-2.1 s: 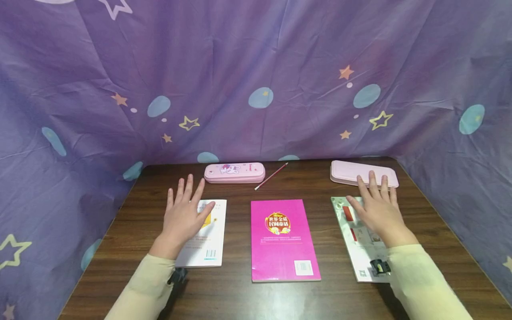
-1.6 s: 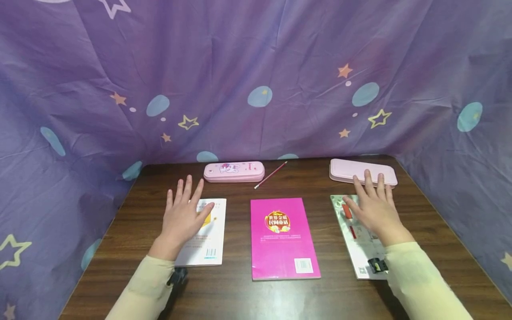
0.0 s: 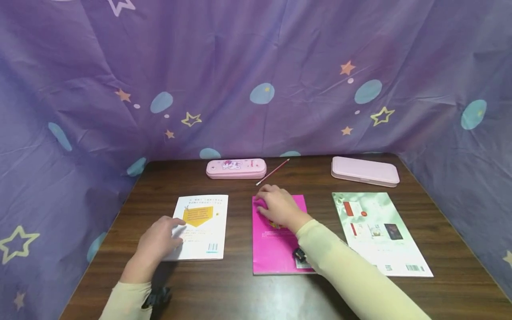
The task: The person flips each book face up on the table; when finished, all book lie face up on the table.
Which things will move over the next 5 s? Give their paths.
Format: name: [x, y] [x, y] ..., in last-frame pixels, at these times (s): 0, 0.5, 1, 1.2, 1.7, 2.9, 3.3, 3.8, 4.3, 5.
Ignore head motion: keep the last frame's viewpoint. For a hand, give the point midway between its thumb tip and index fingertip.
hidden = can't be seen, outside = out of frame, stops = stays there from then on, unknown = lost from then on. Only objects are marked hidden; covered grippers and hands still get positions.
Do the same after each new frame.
white picture book with orange bear cover: [198, 226] [198, 226] [198, 226] [198, 226] [198, 226] [198, 227] [194, 220] [192, 210] [191, 198] [190, 194]
left hand: [191, 232] [185, 240] [178, 247] [177, 249] [176, 250] [175, 253] [172, 247] [166, 236] [163, 219] [154, 209]
right hand: [263, 202] [250, 202] [239, 200] [238, 202] [236, 202] [235, 203] [234, 202] [234, 196] [238, 186] [240, 181]

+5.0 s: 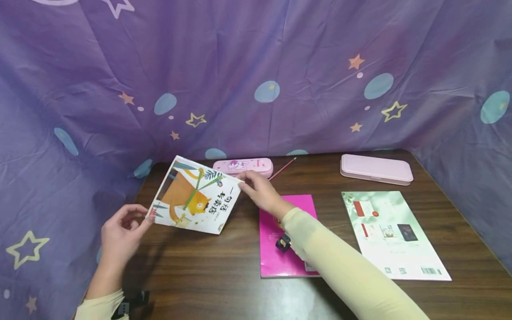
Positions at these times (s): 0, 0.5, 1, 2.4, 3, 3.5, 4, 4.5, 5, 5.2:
white picture book with orange bear cover: [195, 196] [201, 207] [207, 218] [210, 230] stops
left hand: [159, 212] [168, 215] [179, 227] [185, 247] [187, 217] [191, 214] [186, 220] [182, 228] [178, 239] [177, 242]
right hand: [245, 181] [247, 185] [247, 197] [247, 217] [248, 241] [249, 248] [251, 241] [252, 229] [249, 219] [248, 213]

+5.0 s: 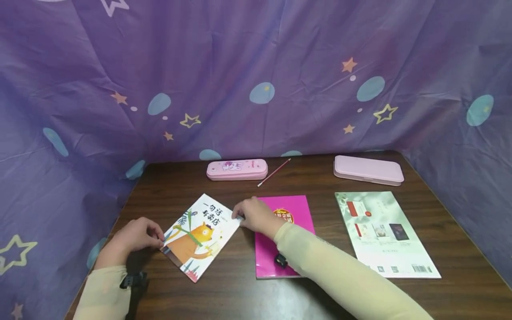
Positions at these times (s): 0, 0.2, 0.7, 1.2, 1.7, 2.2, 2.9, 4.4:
left hand: [172, 241] [171, 244] [173, 253] [176, 256] [180, 251] [199, 217] [240, 224] [267, 253]
right hand: [244, 220] [243, 214] [240, 207] [237, 204] [242, 207] [272, 202] [302, 197] [310, 200]

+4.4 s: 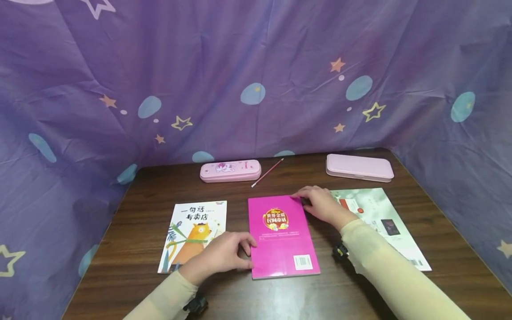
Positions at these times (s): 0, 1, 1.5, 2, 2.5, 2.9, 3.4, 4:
magenta book: [281, 235] [280, 235] [276, 229] [277, 218] [276, 211] [276, 208] [276, 208] [278, 216]
left hand: [262, 253] [260, 265] [255, 257] [251, 244] [246, 235] stops
right hand: [304, 199] [306, 201] [308, 198] [314, 190] [317, 182] [319, 180] [317, 182] [316, 192]

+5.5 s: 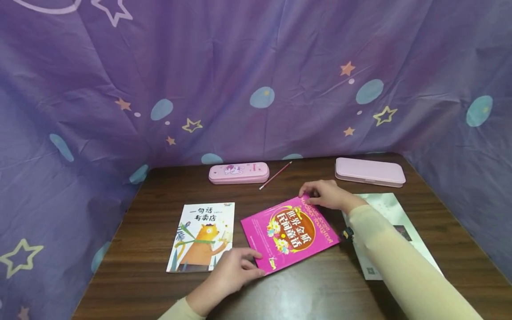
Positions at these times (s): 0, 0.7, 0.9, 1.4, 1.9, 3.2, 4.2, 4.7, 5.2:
left hand: [271, 263] [257, 243] [253, 231] [254, 223] [255, 223] [256, 246] [267, 258] [270, 260] [285, 251]
right hand: [309, 199] [324, 213] [329, 219] [334, 229] [335, 233] [328, 212] [314, 197] [312, 198] [337, 205]

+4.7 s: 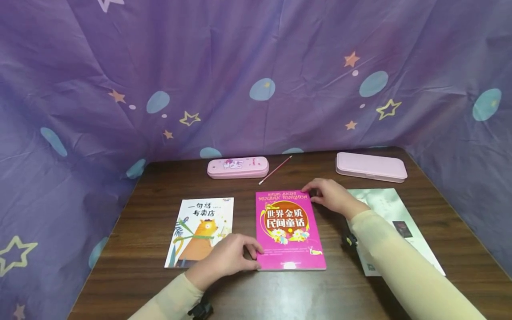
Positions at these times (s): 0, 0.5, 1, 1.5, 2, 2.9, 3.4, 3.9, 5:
pale green magazine: [386, 229] [386, 229] [386, 229] [386, 229] [386, 229] [383, 232] [382, 234] [382, 233] [373, 217]
left hand: [270, 257] [285, 247] [321, 246] [345, 252] [363, 258] [368, 262] [359, 259] [355, 261] [345, 247]
right hand: [313, 193] [338, 201] [371, 200] [393, 197] [400, 198] [397, 201] [401, 204] [404, 200] [409, 188]

